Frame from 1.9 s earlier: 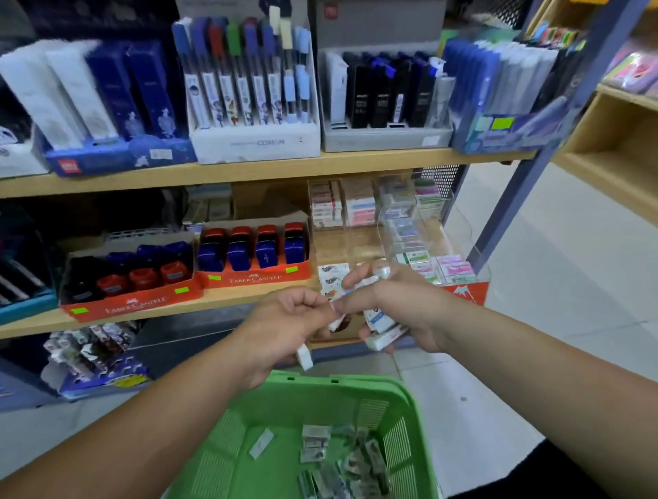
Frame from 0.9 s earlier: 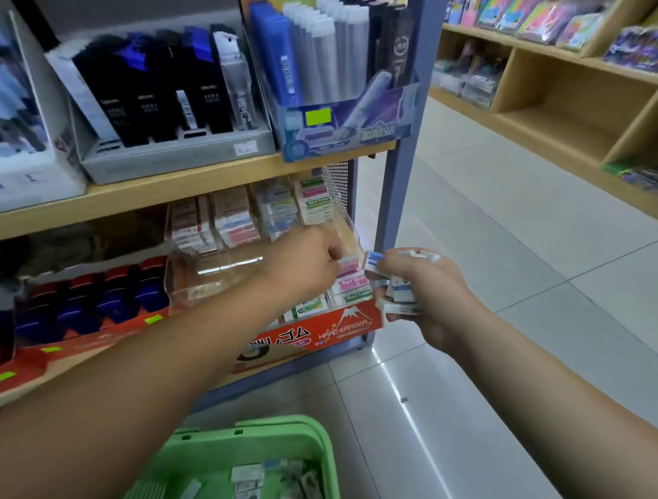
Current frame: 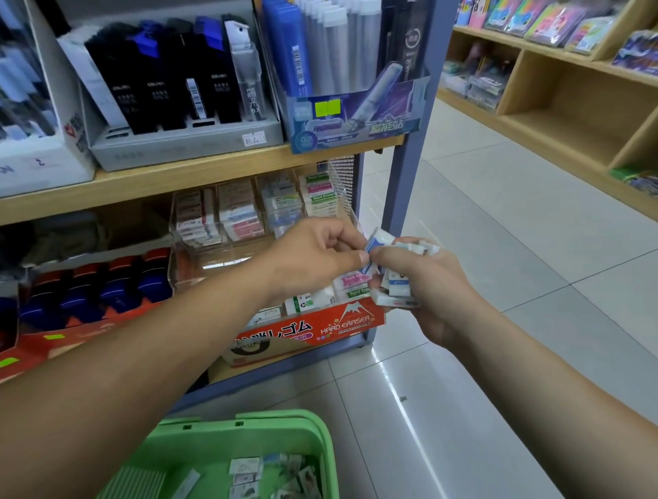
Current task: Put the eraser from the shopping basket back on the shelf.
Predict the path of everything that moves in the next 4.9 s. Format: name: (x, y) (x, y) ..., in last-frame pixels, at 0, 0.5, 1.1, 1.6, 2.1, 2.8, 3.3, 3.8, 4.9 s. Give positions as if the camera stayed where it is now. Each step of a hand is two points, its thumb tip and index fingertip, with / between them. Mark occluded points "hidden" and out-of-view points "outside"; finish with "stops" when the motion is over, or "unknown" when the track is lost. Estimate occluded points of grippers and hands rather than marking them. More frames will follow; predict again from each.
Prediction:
handful of assorted erasers: (399, 276) (411, 277) (364, 292) (328, 281) (394, 267) (373, 285) (274, 272) (342, 244) (285, 252)
blue-sleeved eraser: (375, 248) (359, 278) hidden hidden (356, 288) hidden hidden hidden hidden
pink-sleeved eraser: hidden hidden (319, 272) (279, 277) (338, 258) hidden hidden hidden hidden
white eraser with blue patch: hidden hidden hidden hidden hidden (344, 265) (210, 264) hidden hidden
white picture eraser: hidden hidden hidden hidden hidden hidden (267, 290) (317, 262) (218, 285)
left hand: (365, 258)/(370, 250) (354, 280)/(343, 267) (315, 233)/(330, 230) (275, 263)/(284, 248) (330, 251)/(331, 239) (350, 248)/(352, 247) (214, 278)/(224, 235) (286, 285)/(294, 271) (211, 282)/(212, 273)
right hand: (369, 255)/(379, 248) (379, 240)/(394, 246) (327, 268)/(322, 269) (296, 249)/(297, 252) (384, 244)/(374, 250) (350, 266)/(335, 264) (254, 285)/(246, 260) (312, 245)/(317, 245) (263, 264)/(267, 244)

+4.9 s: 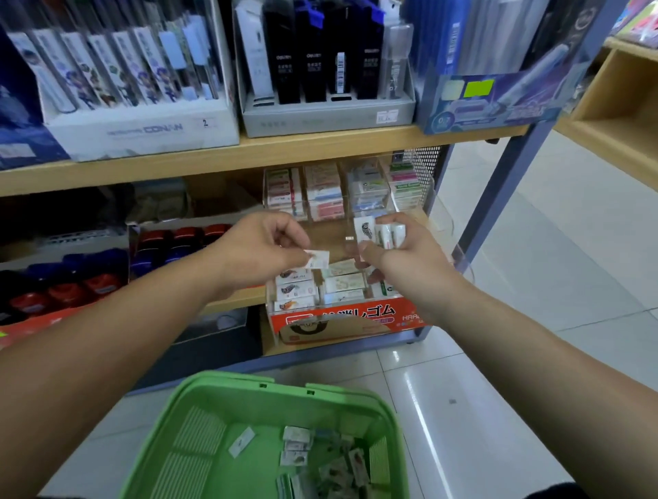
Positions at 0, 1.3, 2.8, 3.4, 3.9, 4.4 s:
handful of assorted erasers: (382, 235) (338, 254) (352, 251) (347, 253) (343, 252) (332, 267)
white picture eraser: (314, 259) (295, 274) hidden hidden hidden hidden
white picture eraser: (364, 233) (326, 263) (298, 275) (299, 280) hidden hidden
small white eraser: hidden hidden hidden hidden (295, 263) (283, 244)
left hand: (307, 255)/(310, 247) (295, 280)/(294, 282) (308, 273)/(309, 240) (302, 282)/(315, 240) (296, 267)/(304, 234) (274, 257)/(281, 236)
right hand: (359, 244)/(365, 224) (315, 264)/(318, 250) (324, 237)/(334, 240) (320, 245)/(323, 252) (318, 252)/(320, 255) (301, 246)/(301, 251)

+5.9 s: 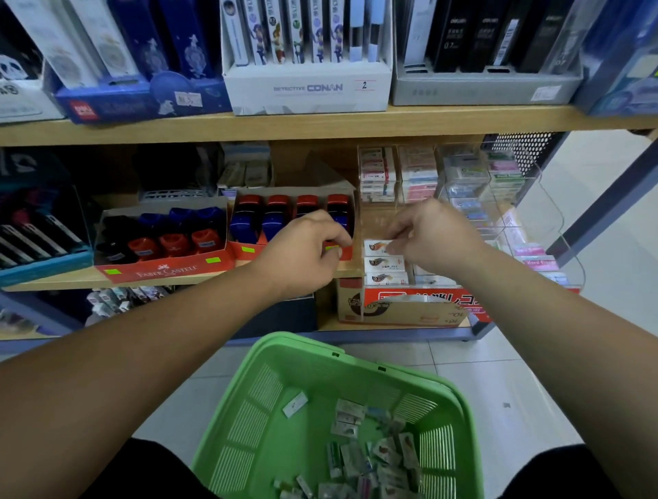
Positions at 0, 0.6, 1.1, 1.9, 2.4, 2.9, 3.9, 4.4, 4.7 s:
handful of mostly white erasers: hidden hidden hidden hidden (367, 467) (384, 462) (396, 439) (494, 302) (503, 287)
left hand: (339, 248)/(352, 241) (326, 300)/(336, 297) outside/(305, 479) outside outside/(355, 450) outside/(362, 455) (368, 434)/(367, 423) (390, 307)/(392, 288) (400, 287)/(395, 284)
right hand: (388, 246)/(384, 237) (372, 287)/(380, 286) outside/(360, 468) outside/(366, 492) (374, 497)/(368, 453) (374, 451)/(373, 436) (372, 404)/(369, 416) (462, 318)/(467, 303) (464, 292)/(471, 282)

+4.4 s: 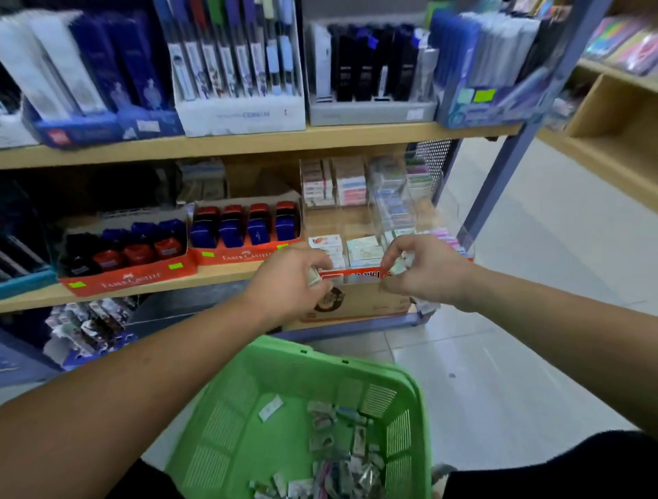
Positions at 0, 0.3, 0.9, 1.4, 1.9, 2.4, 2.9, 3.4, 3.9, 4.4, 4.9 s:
clear eraser display tray with red front: (382, 224) (382, 224) (382, 224) (375, 236) (375, 234) (376, 228) stops
handful of mostly white erasers: (403, 268) (414, 259) (410, 270) (413, 271) (442, 268) (450, 258) (410, 278) (424, 274) (489, 263) (502, 264) (483, 253)
green-sleeved eraser: hidden hidden hidden hidden hidden hidden (361, 243) (391, 229) (447, 218) (439, 232) (439, 232)
left hand: (329, 283)/(330, 268) (339, 269)/(335, 267) (337, 280)/(333, 282) (332, 283)/(326, 287) (336, 275)/(330, 279) (345, 270)/(336, 267) (375, 232)/(376, 221) (384, 231)/(388, 235) (443, 220)/(443, 212) (442, 208)/(449, 213) (439, 207)/(452, 202)
right hand: (382, 283)/(384, 272) (387, 267)/(392, 258) (387, 272)/(396, 273) (391, 282)/(402, 271) (419, 268)/(434, 259) (417, 259)/(440, 253) (368, 264)/(379, 254) (392, 248)/(395, 244) (468, 230)/(458, 243) (475, 241)/(481, 233) (456, 228)/(464, 222)

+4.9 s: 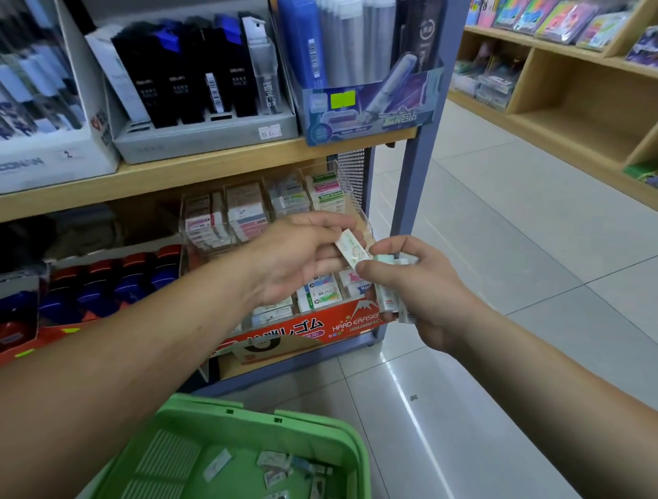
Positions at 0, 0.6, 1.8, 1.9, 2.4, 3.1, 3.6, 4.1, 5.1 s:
handful of mostly white erasers: (394, 290) (365, 298) (333, 291) (330, 292) (305, 291) (267, 300) (271, 299) (310, 292) (315, 291)
pale green eraser: (353, 250) (276, 253) (272, 285) (274, 285) hidden hidden hidden hidden hidden
white picture eraser: hidden hidden hidden hidden (264, 303) (203, 331) (201, 332) hidden hidden
pale green eraser: hidden hidden hidden hidden hidden hidden (217, 289) (256, 301) hidden
left hand: (339, 236)/(356, 227) (272, 253)/(281, 233) (255, 293)/(260, 289) (253, 289)/(271, 279) (258, 280)/(270, 265) (202, 322)/(213, 317) (208, 279)/(213, 279) (254, 302)/(248, 291) (251, 277)/(267, 257)
right hand: (358, 263)/(369, 252) (329, 253)/(339, 259) (300, 255)/(300, 254) (310, 267)/(301, 261) (263, 289)/(279, 264) (238, 280)/(243, 268) (232, 278)/(240, 270) (283, 283)/(281, 276) (274, 270)/(281, 268)

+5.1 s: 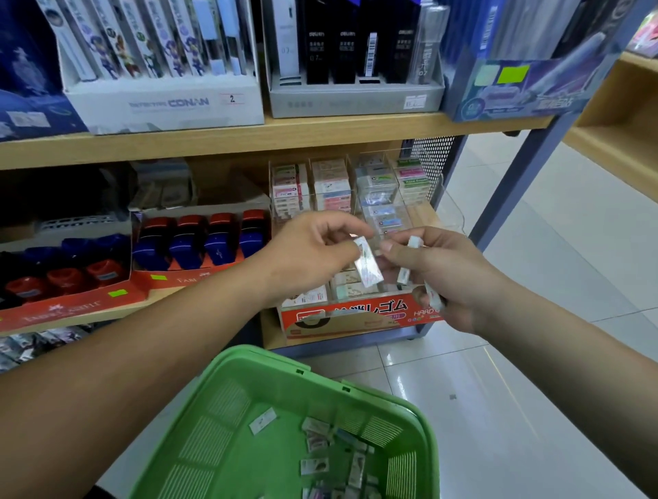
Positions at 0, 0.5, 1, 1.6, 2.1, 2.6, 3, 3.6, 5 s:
handful of mostly white erasers: (419, 272) (370, 272) hidden hidden hidden hidden hidden hidden hidden
white picture eraser: (367, 261) (305, 278) (303, 277) (300, 277) hidden hidden hidden hidden hidden
white picture eraser: hidden (353, 259) (313, 250) (301, 241) (306, 262) stops
white eraser with green picture: hidden (379, 284) (367, 288) (347, 255) (338, 248) (320, 247) (311, 227) (305, 237) hidden
left hand: (356, 249)/(372, 231) (295, 271)/(301, 267) (314, 261)/(324, 242) (300, 240)/(289, 224) (308, 265)/(305, 246) (312, 241)/(317, 225) (304, 230)/(307, 200) (298, 237)/(303, 234) outside
right hand: (381, 245)/(382, 245) (359, 239)/(348, 263) (313, 246)/(312, 257) (347, 262)/(343, 221) (341, 240)/(353, 222) (326, 249)/(334, 210) (319, 237)/(312, 222) (342, 219)/(343, 206) outside/(307, 478)

